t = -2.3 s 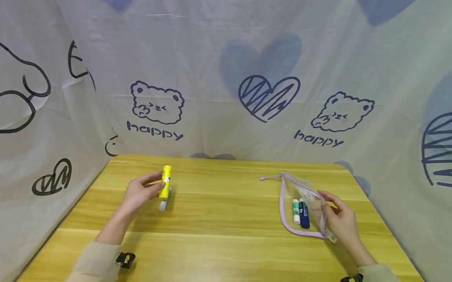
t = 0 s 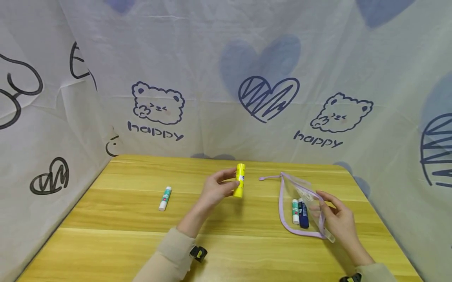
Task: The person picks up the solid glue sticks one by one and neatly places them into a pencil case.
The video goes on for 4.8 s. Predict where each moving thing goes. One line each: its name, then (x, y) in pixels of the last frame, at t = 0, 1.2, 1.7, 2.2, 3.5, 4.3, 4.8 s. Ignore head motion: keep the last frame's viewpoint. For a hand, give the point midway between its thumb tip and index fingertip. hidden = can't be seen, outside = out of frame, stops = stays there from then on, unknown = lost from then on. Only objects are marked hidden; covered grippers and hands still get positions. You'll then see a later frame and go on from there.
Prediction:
yellow glue stick: (240, 180) (268, 192) (278, 198) (286, 203) (295, 209) stops
left hand: (236, 174) (264, 185) (273, 190) (282, 194) (291, 203) (291, 210) (290, 205)

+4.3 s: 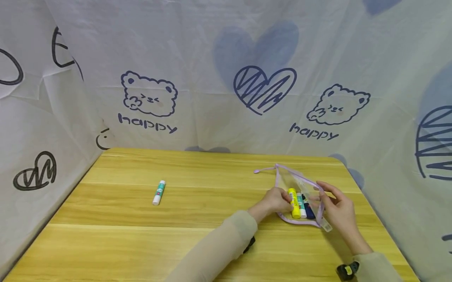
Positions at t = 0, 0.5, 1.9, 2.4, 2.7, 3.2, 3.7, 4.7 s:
left hand: (286, 203) (285, 199) (256, 174) (229, 169) (212, 166) (187, 165) (170, 168) (165, 183)

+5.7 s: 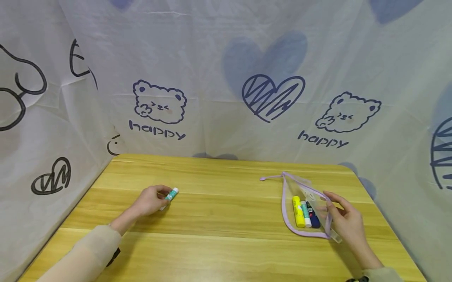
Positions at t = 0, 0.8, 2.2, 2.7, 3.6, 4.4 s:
green and white glue stick: (169, 198) (173, 192) (198, 184) (211, 183) (239, 186) (262, 191)
left hand: (173, 194) (175, 187) (196, 178) (208, 178) (235, 180) (258, 185)

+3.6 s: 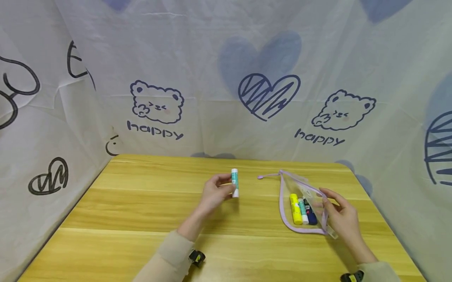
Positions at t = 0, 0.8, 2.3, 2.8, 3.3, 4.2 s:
green and white glue stick: (235, 183) (259, 188) (286, 201) (289, 204) stops
left hand: (232, 179) (255, 184) (281, 195) (283, 199) (285, 204) (284, 203)
right hand: (315, 191) (315, 191) (316, 190) (316, 190) (315, 191) (305, 195)

